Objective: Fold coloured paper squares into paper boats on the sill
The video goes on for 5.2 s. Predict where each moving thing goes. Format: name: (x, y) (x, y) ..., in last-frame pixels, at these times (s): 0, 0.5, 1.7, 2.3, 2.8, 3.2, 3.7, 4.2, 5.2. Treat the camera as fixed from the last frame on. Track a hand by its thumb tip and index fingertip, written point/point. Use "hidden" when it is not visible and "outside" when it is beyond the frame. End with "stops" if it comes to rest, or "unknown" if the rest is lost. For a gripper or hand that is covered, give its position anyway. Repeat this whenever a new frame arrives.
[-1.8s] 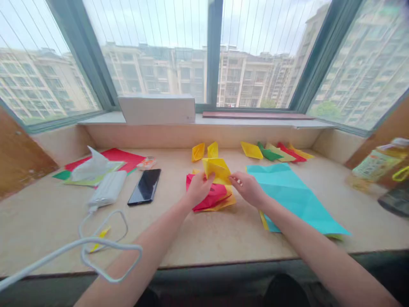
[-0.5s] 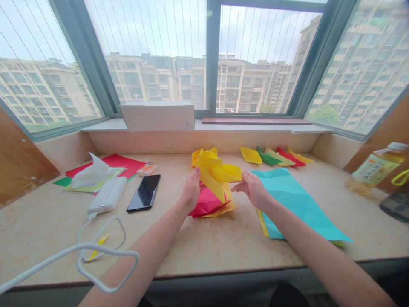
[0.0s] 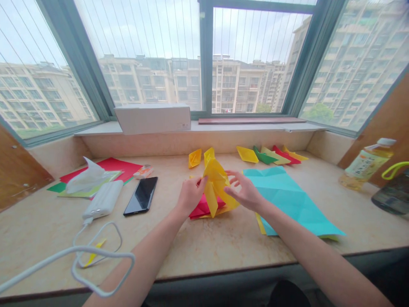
yellow origami paper: (216, 183) (220, 185) (222, 192) (220, 186) (221, 184) (222, 180) (221, 167) (224, 166) (223, 172)
left hand: (208, 177)/(202, 191) (209, 177)/(204, 191) (215, 180)/(217, 174) (207, 178)/(211, 167) (217, 195)/(215, 171) (211, 188)/(211, 169) (203, 172)/(206, 169) (209, 176)/(211, 169) (198, 170)/(200, 166)
right hand: (225, 188)/(224, 173) (231, 180)/(225, 179) (230, 189)/(228, 192) (232, 180)/(233, 182) (233, 179)/(234, 182) (237, 176)/(237, 178) (241, 168)/(242, 172) (236, 173)/(232, 175) (243, 168)/(243, 170)

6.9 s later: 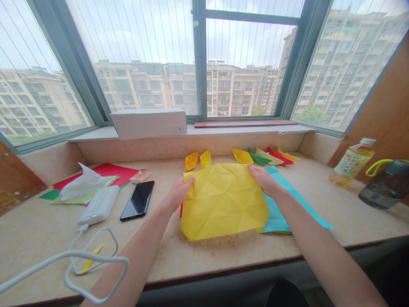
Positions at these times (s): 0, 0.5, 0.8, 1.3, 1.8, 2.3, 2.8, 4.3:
yellow origami paper: (224, 200) (216, 187) (212, 183) (222, 167) (224, 160) (221, 159) (280, 160) (275, 196)
left hand: (197, 178)/(199, 179) (184, 171)/(191, 172) (175, 170)/(183, 170) (193, 171)/(199, 172) (195, 175)/(192, 177) (190, 175)/(190, 174) (194, 180)/(197, 180) (201, 192)/(202, 196)
right hand: (246, 166)/(241, 170) (244, 170)/(239, 170) (241, 174)/(239, 173) (251, 163)/(252, 163) (255, 160)/(256, 160) (251, 160)/(252, 156) (295, 186)/(296, 178) (205, 172)/(208, 169)

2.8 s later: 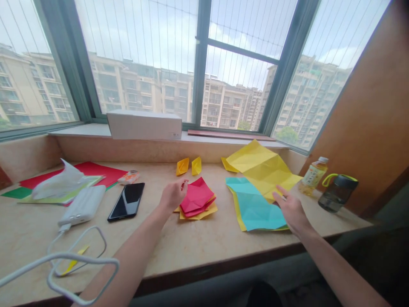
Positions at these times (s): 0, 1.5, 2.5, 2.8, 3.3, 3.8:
yellow origami paper: (263, 170) (259, 200) stops
yellow origami paper: (197, 166) (197, 166) (202, 180) (214, 183) (214, 184) (204, 187)
left hand: (188, 183)/(190, 183) (193, 194)/(193, 199) unknown
right hand: (273, 191)/(274, 185) (197, 177)/(199, 175) (206, 193)/(201, 192) (213, 191)/(213, 184) (215, 188)/(215, 183) (217, 185)/(211, 184)

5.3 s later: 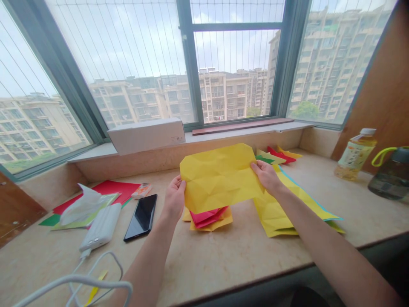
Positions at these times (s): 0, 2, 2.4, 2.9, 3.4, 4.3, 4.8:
yellow origami paper: (221, 177) (229, 183) (230, 184) (230, 183) (229, 178) (239, 211) (256, 168)
left hand: (188, 179)/(187, 174) (198, 188)/(197, 186) (195, 185)/(193, 180) (197, 185)/(201, 186) (188, 180)/(193, 191) (196, 188)/(196, 191) (174, 179)/(179, 185)
right hand: (250, 163)/(248, 163) (255, 161)/(249, 165) (260, 160)/(257, 166) (261, 160)/(258, 166) (261, 161)/(257, 166) (251, 171)/(248, 175) (288, 164)/(283, 157)

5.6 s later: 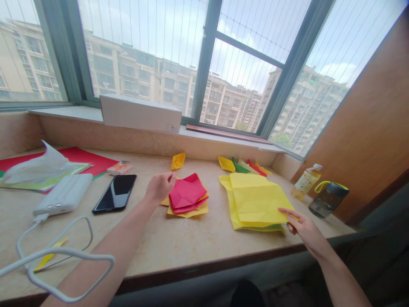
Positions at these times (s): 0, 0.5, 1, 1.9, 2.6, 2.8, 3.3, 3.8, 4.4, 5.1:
yellow origami paper: (258, 200) (253, 210) (249, 201) (255, 197) stops
yellow origami paper: (226, 164) (226, 164) (226, 164) (226, 164) (187, 170) (188, 174) (195, 181) (190, 178) (195, 180) (192, 195)
left hand: (175, 174)/(173, 183) (177, 175)/(175, 184) (177, 177)/(175, 185) (183, 180)/(181, 188) (188, 175)/(189, 176) (189, 180)/(191, 181) (194, 184)/(195, 183) (188, 181)/(187, 175) (182, 175)/(183, 176) (186, 181)/(186, 180)
right hand: (285, 215)/(278, 209) (275, 214)/(275, 202) (234, 193)/(236, 187) (234, 173)/(232, 175) (200, 191)/(195, 187) (202, 192)/(197, 190) (205, 193)/(202, 192) (211, 186)/(209, 187) (217, 177)/(216, 181) (205, 195)/(197, 190)

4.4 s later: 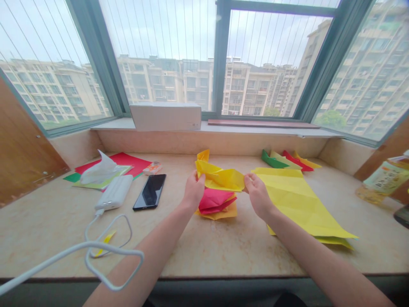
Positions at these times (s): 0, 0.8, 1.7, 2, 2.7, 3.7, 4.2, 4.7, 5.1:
yellow origami paper: (220, 177) (218, 193) (221, 187) (225, 181) (227, 183) (238, 199) (227, 188) (229, 193) (231, 194)
left hand: (205, 173)/(207, 174) (210, 179)/(210, 178) (210, 171)/(214, 176) (214, 175)/(207, 170) (205, 170)/(206, 171) (205, 169)/(206, 176) (195, 165)/(192, 168) (200, 167)/(197, 165) (203, 167)/(198, 165)
right hand: (244, 175)/(243, 179) (231, 195)/(222, 189) (233, 182)/(233, 182) (242, 176)/(240, 176) (251, 170)/(248, 171) (260, 171)/(254, 173) (278, 161)/(271, 165) (256, 173)/(254, 172) (263, 165)/(253, 171)

